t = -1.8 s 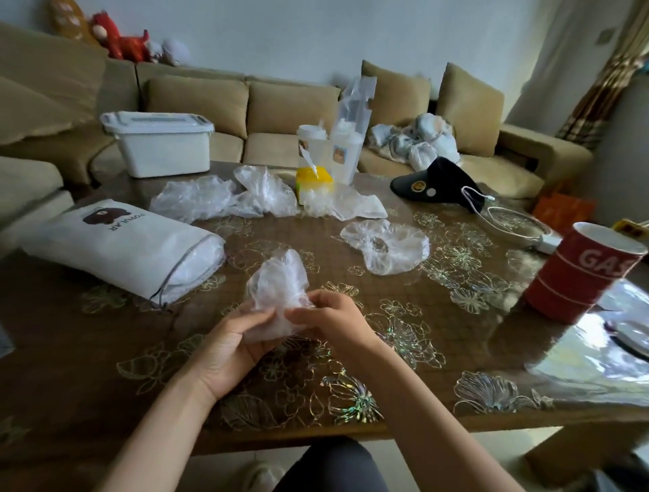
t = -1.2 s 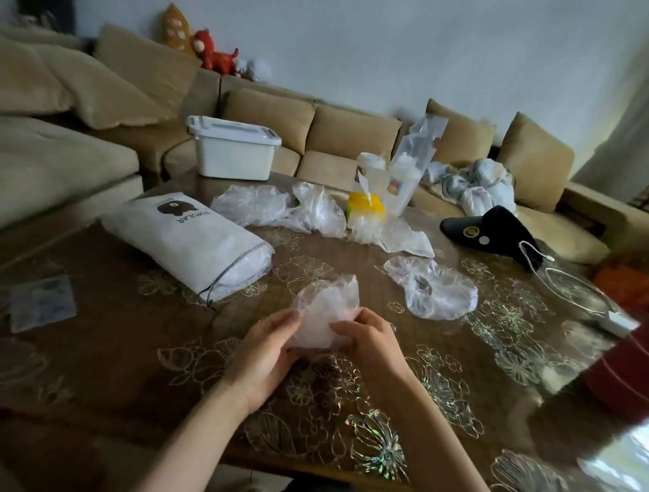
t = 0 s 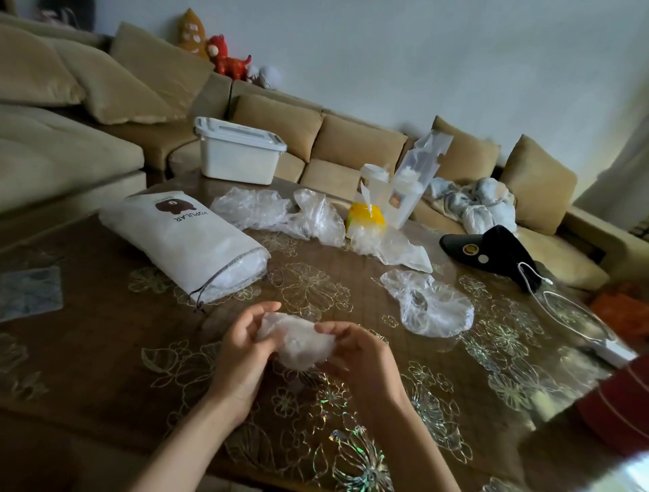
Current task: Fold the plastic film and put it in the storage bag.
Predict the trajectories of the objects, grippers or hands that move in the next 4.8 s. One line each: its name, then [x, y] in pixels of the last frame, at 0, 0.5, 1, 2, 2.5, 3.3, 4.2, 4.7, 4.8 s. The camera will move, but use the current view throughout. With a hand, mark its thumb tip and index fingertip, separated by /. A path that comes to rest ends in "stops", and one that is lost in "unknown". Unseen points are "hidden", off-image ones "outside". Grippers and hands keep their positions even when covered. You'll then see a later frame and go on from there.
clear plastic film cover: [297, 340] [274, 331] [275, 283] hidden hidden hidden hidden hidden hidden
clear plastic film cover: [429, 303] [429, 303] [429, 303] [429, 303] [429, 303] [429, 303] [363, 353] [360, 361] [364, 359]
left hand: [290, 328]/[282, 304] [260, 322]/[267, 311] [225, 282]/[225, 256] [191, 288]/[206, 257] [219, 287]/[196, 251] [329, 307]/[336, 304] [341, 303]/[330, 301] [335, 325]/[324, 328] [334, 321]/[332, 324]
right hand: [334, 334]/[310, 334] [289, 339]/[299, 314] [293, 290]/[295, 277] [229, 254]/[181, 252] [231, 265]/[216, 272] [385, 307]/[400, 316] [423, 370]/[425, 352] [399, 353]/[401, 364] [406, 359]/[411, 356]

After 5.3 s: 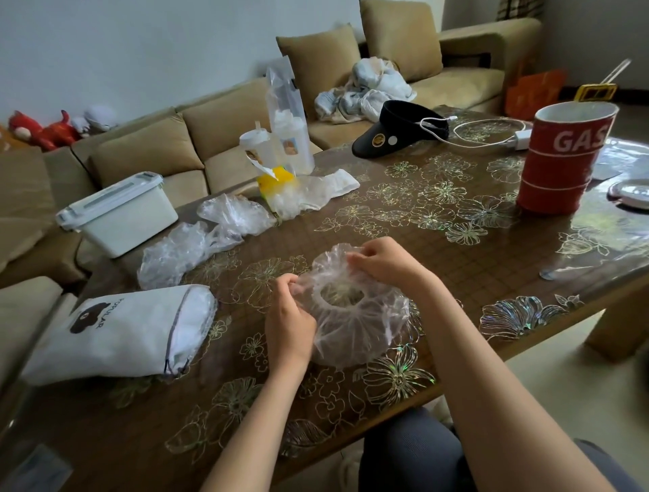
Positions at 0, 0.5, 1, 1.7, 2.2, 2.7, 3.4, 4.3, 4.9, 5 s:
clear plastic film cover: [352, 306] [346, 294] [350, 323] [360, 328] [368, 335] [362, 335] [362, 329] [352, 299] stops
left hand: [288, 306]/[293, 279] [282, 308]/[285, 280] [327, 294]/[323, 278] [330, 296]/[331, 294] [336, 281]/[336, 253] [353, 323]/[331, 288] [359, 378]/[355, 359] [307, 298]/[313, 324] [311, 286]/[303, 305] [309, 293]/[306, 307]
right hand: [346, 256]/[364, 268] [362, 234]/[369, 237] [358, 267]/[341, 252] [367, 294]/[358, 298] [368, 273]/[354, 261] [352, 310]/[352, 273] [400, 370]/[385, 338] [384, 264]/[405, 282] [379, 264]/[393, 259] [376, 271]/[391, 267]

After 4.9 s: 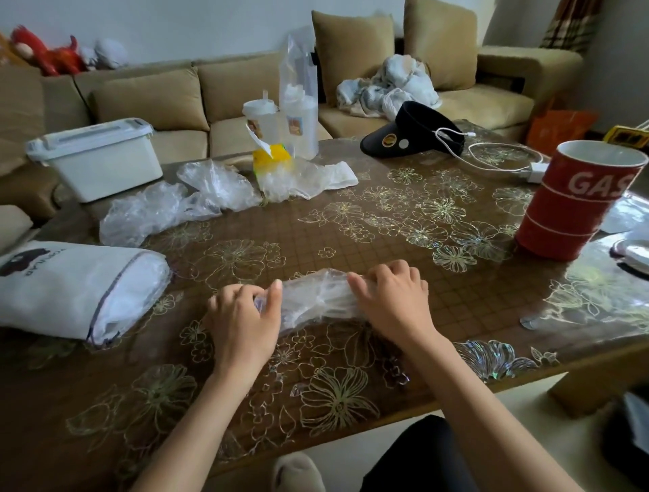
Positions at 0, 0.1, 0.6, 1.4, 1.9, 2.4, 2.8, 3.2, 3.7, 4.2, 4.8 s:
clear plastic film cover: [315, 297] [314, 299] [295, 297] [314, 354] [323, 378] [286, 338] [272, 334] [277, 334] [280, 318] [288, 315] [283, 308]
left hand: [274, 280]/[264, 297] [271, 287]/[266, 301] [252, 274]/[240, 269] [274, 302]/[274, 280] [289, 313]/[286, 291] [268, 291]/[272, 290] [250, 291]/[261, 291] [268, 285]/[291, 290] [270, 293]/[273, 289] [280, 306]/[281, 291] [262, 277]/[296, 284]
right hand: [354, 271]/[371, 269] [349, 279]/[367, 277] [364, 328]/[360, 306] [322, 343]/[321, 337] [267, 350]/[283, 330] [285, 299]/[286, 302] [306, 302]/[282, 308] [321, 301]/[286, 317] [272, 295]/[283, 278] [293, 296]/[290, 290] [318, 300]/[298, 306]

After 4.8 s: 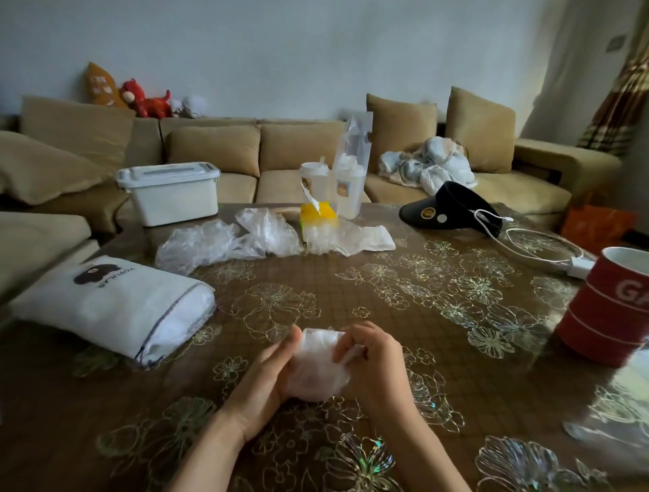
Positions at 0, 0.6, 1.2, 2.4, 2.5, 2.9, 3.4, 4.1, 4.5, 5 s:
clear plastic film cover: [317, 364] [317, 356] [313, 346] [294, 338] [294, 340] [301, 346] [305, 346] [305, 350] [215, 343] hidden
left hand: [309, 332]/[331, 342] [312, 351]/[313, 336] [287, 324]/[319, 339] [297, 341]/[294, 332] [298, 343]/[299, 335] [307, 352]/[301, 340] [312, 336]/[311, 336] [302, 344]/[301, 337] [147, 347]/[122, 307] [132, 338]/[136, 303]
right hand: [349, 361]/[333, 366] [319, 357]/[329, 350] [338, 366]/[329, 361] [312, 343]/[308, 339] [307, 344]/[304, 342] [305, 354]/[305, 346] [311, 354]/[304, 348] [303, 359]/[303, 354] [230, 338]/[231, 332] [161, 316]/[131, 322]

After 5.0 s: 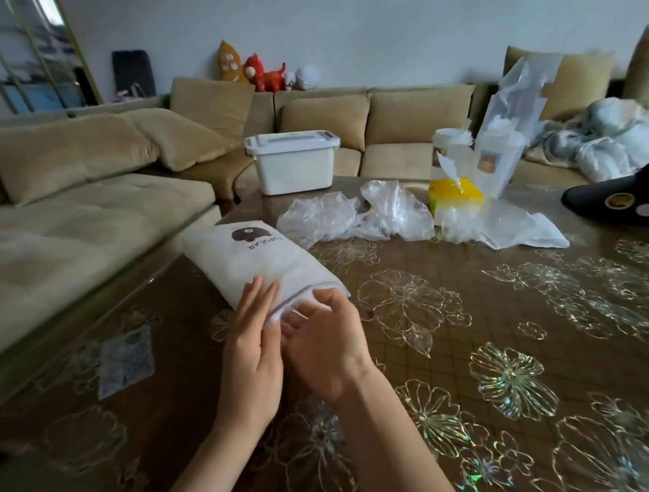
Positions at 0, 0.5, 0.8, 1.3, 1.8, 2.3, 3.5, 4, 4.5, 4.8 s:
clear plastic film cover: [398, 211] [398, 211] [398, 211] [395, 223] [443, 313] [431, 302] [408, 325] [418, 323] [447, 294] [461, 295]
left hand: [279, 312]/[283, 275] [276, 287]/[253, 276] [389, 250]/[388, 237] [384, 230]/[356, 216] [393, 239]/[399, 244] [386, 230]/[391, 232] [426, 315]/[399, 263] [464, 326]/[446, 277] [424, 300]/[453, 258] [414, 297]/[452, 273]
right hand: [305, 292]/[276, 294] [326, 260]/[318, 263] [394, 225]/[399, 207] [419, 219]/[415, 212] [473, 285]/[467, 276] [484, 301]/[471, 290] [420, 295]/[412, 265] [431, 335]/[418, 312] [457, 285]/[462, 272] [476, 301]/[485, 294]

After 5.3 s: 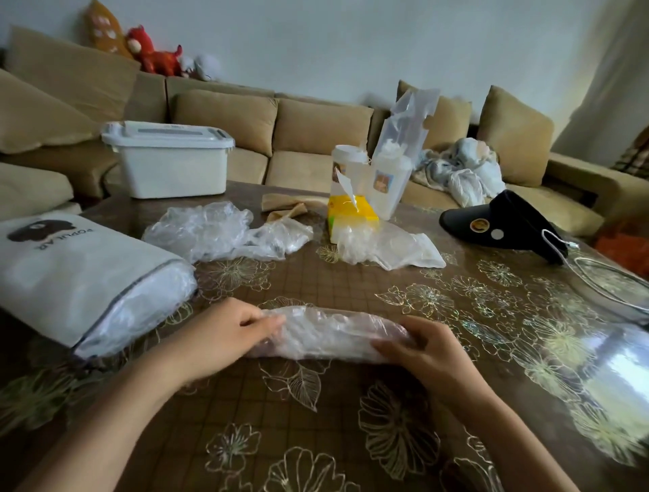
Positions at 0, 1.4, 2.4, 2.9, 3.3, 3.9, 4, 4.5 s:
clear plastic film cover: [327, 335] [325, 420] [314, 443] [337, 450] [328, 422] [344, 424] [342, 423] [340, 386]
left hand: [293, 316]/[289, 343] [295, 346]/[308, 322] [348, 373]/[346, 370] [348, 348]/[352, 390] [346, 381]/[339, 368] [353, 357]/[356, 392] [361, 386]/[357, 393] [344, 370]/[348, 347]
right hand: [366, 342]/[369, 339] [281, 379]/[334, 317] [342, 376]/[344, 372] [403, 397]/[371, 400] [362, 372]/[365, 355] [382, 393]/[373, 394] [381, 394]/[361, 398] [353, 380]/[355, 364]

